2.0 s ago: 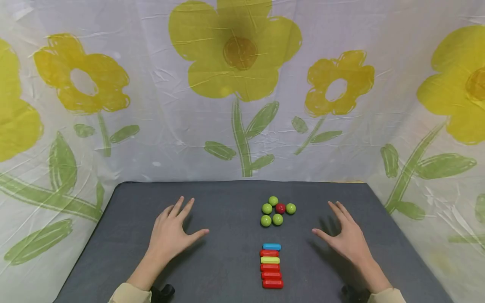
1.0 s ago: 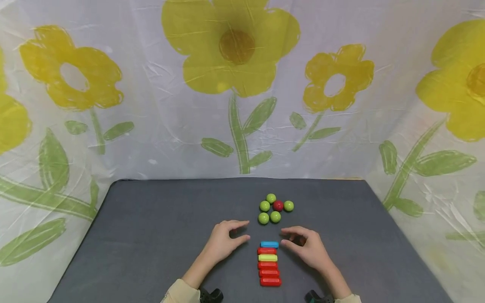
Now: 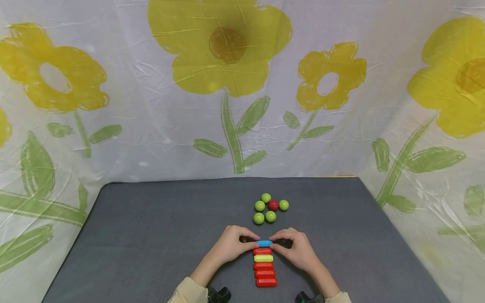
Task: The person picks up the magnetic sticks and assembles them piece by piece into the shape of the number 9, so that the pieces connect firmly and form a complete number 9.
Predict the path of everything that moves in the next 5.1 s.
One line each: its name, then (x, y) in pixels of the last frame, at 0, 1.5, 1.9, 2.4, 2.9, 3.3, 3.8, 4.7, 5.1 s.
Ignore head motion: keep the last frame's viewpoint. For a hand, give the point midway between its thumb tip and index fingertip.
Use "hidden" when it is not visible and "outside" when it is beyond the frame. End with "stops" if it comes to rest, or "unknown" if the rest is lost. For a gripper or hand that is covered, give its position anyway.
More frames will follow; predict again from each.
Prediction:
green magnetic ball: (258, 218) (259, 217) (258, 219) (250, 228) (251, 234) (254, 235) stops
left hand: (255, 240) (256, 215) (254, 217) (247, 225) (249, 232) (251, 233) stops

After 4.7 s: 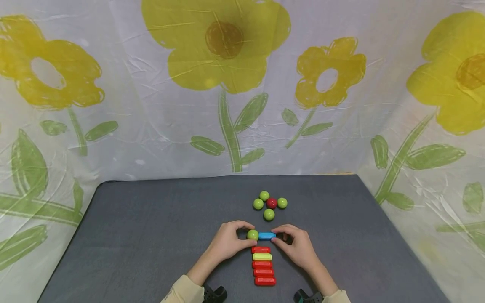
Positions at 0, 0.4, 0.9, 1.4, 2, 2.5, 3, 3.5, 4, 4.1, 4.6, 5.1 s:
red magnetic stick: (261, 250) (261, 250) (261, 250) (263, 250) (262, 250) (248, 235) (233, 234) (237, 236) (240, 232) (240, 231) (245, 230) (245, 231)
left hand: (251, 233) (251, 231) (260, 246) (262, 247) (262, 249) (249, 233) (233, 234) (236, 235) (239, 231) (240, 231) (244, 229) (244, 222)

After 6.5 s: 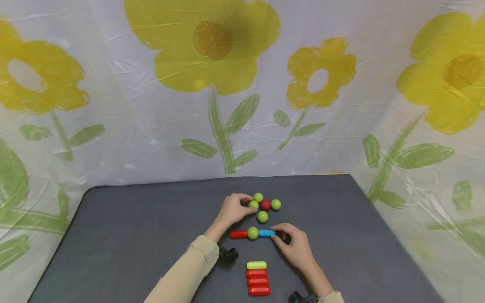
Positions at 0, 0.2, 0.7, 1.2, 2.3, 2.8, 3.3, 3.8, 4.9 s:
red magnetic stick: (238, 234) (238, 234) (238, 234) (238, 234) (239, 233) (242, 236) (245, 240) (247, 246) (248, 249)
green magnetic ball: (253, 205) (252, 206) (242, 209) (239, 211) (247, 211) stops
left hand: (250, 203) (249, 203) (239, 206) (237, 209) (236, 232) (239, 237) (240, 235) (241, 233) (246, 228)

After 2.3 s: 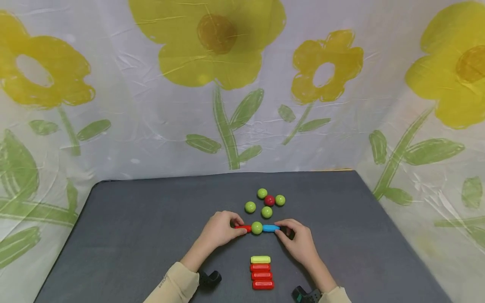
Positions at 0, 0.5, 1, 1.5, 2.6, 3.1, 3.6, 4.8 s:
red magnetic stick: (243, 228) (246, 231) (249, 235) (251, 241) stops
left hand: (240, 227) (243, 232) (244, 230) (245, 229) (249, 223) stops
right hand: (268, 226) (267, 229) (265, 230) (266, 230) (266, 229) (266, 229) (266, 228) (263, 211)

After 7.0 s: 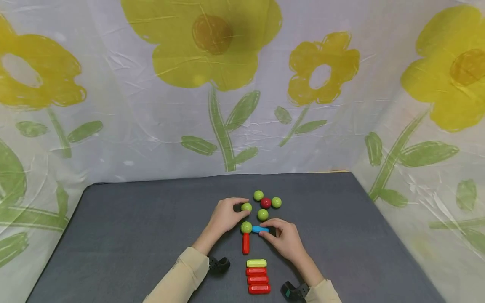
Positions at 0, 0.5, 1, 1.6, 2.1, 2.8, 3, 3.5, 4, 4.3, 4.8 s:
blue magnetic stick: (261, 230) (252, 228) (249, 225) stops
green magnetic ball: (246, 227) (237, 225) (235, 222) stops
red magnetic stick: (246, 243) (237, 242) (234, 238) stops
green magnetic ball: (246, 208) (224, 221) (226, 249) (229, 254) stops
left hand: (244, 205) (222, 219) (224, 246) (229, 254) (230, 252) (230, 251) (230, 251) (226, 239) (228, 231) (226, 235) (229, 250)
right hand: (253, 229) (246, 228) (242, 224) stops

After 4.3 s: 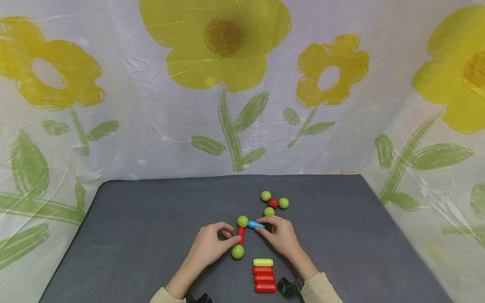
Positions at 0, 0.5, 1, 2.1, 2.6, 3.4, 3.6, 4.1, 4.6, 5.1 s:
green magnetic ball: (237, 252) (237, 250) (237, 251) (237, 251) (237, 250) (238, 251) (239, 252) (240, 250) (238, 243) (238, 242)
left hand: (233, 234) (236, 248) (235, 249) (235, 250) (235, 248) (235, 249) (236, 250) (237, 249) (235, 241) (235, 240)
right hand: (250, 224) (249, 222) (237, 231) (234, 236) (235, 235) (247, 227) (252, 228) (253, 223) (253, 221) (251, 220)

